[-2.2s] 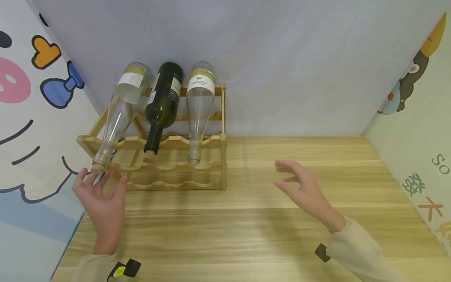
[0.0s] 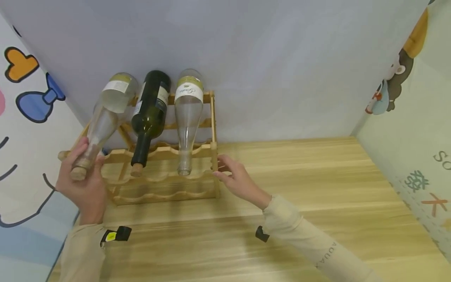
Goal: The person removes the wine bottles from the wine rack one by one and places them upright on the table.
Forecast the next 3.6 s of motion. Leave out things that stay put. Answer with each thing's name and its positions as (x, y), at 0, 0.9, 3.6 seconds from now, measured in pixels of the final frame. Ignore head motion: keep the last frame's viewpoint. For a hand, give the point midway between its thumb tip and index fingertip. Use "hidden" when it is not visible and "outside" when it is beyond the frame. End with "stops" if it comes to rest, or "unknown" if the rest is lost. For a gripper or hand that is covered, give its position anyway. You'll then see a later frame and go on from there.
clear glass bottle with cork: (108, 116) (94, 110) hidden
left hand: (100, 146) (79, 128) unknown

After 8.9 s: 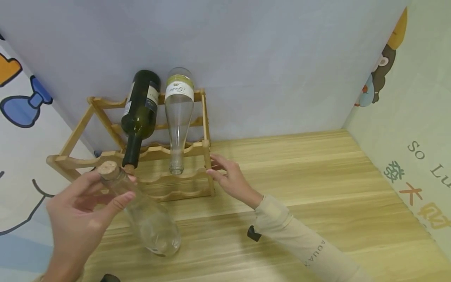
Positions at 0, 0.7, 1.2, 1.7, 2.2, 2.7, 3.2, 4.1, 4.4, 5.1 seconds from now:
clear glass bottle with cork: (146, 217) (150, 218) (148, 219) (148, 219) (148, 219) (148, 219) (146, 218) (147, 222) (152, 220) (175, 215)
left hand: (131, 180) (136, 186) (125, 185) (87, 178) (70, 171) (63, 166) (72, 158) stops
right hand: (205, 162) (205, 162) (208, 164) (199, 179) (177, 199) (150, 202) (138, 202) (135, 210) (138, 211) (162, 206)

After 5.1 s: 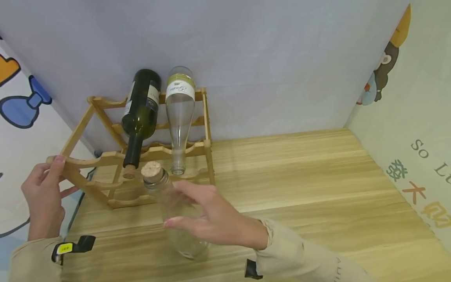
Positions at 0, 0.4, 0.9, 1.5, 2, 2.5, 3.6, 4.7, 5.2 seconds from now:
clear glass bottle with cork: (178, 217) (196, 210) (210, 201) (225, 189) (236, 174) (240, 160) (239, 131) (240, 127) (242, 129)
right hand: (164, 208) (184, 202) (200, 194) (216, 179) (228, 165) (233, 148) (233, 117) (234, 113) (236, 114)

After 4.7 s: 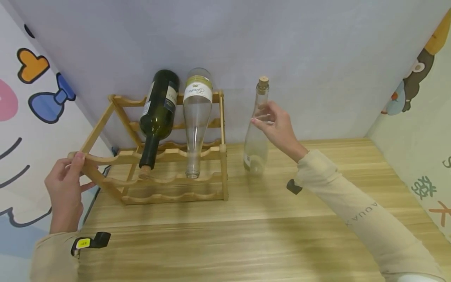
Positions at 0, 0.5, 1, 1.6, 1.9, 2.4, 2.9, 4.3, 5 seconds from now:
left hand: (91, 155) (91, 155) (91, 155) (85, 152) (82, 154) (94, 155) (118, 157) (155, 157) (162, 151)
right hand: (250, 117) (252, 118) (254, 119) (265, 122) (265, 128) (253, 141) (239, 149) (220, 162) (220, 162)

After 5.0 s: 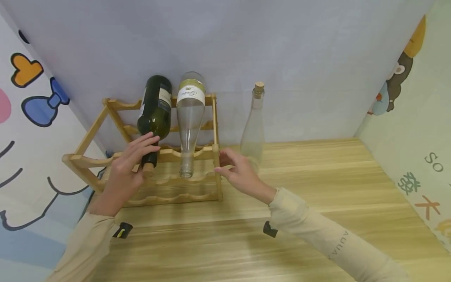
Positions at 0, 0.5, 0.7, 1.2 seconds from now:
dark green wine bottle: (155, 118) (153, 117) (152, 116) (144, 111)
left hand: (156, 152) (157, 143) (153, 140) (142, 128)

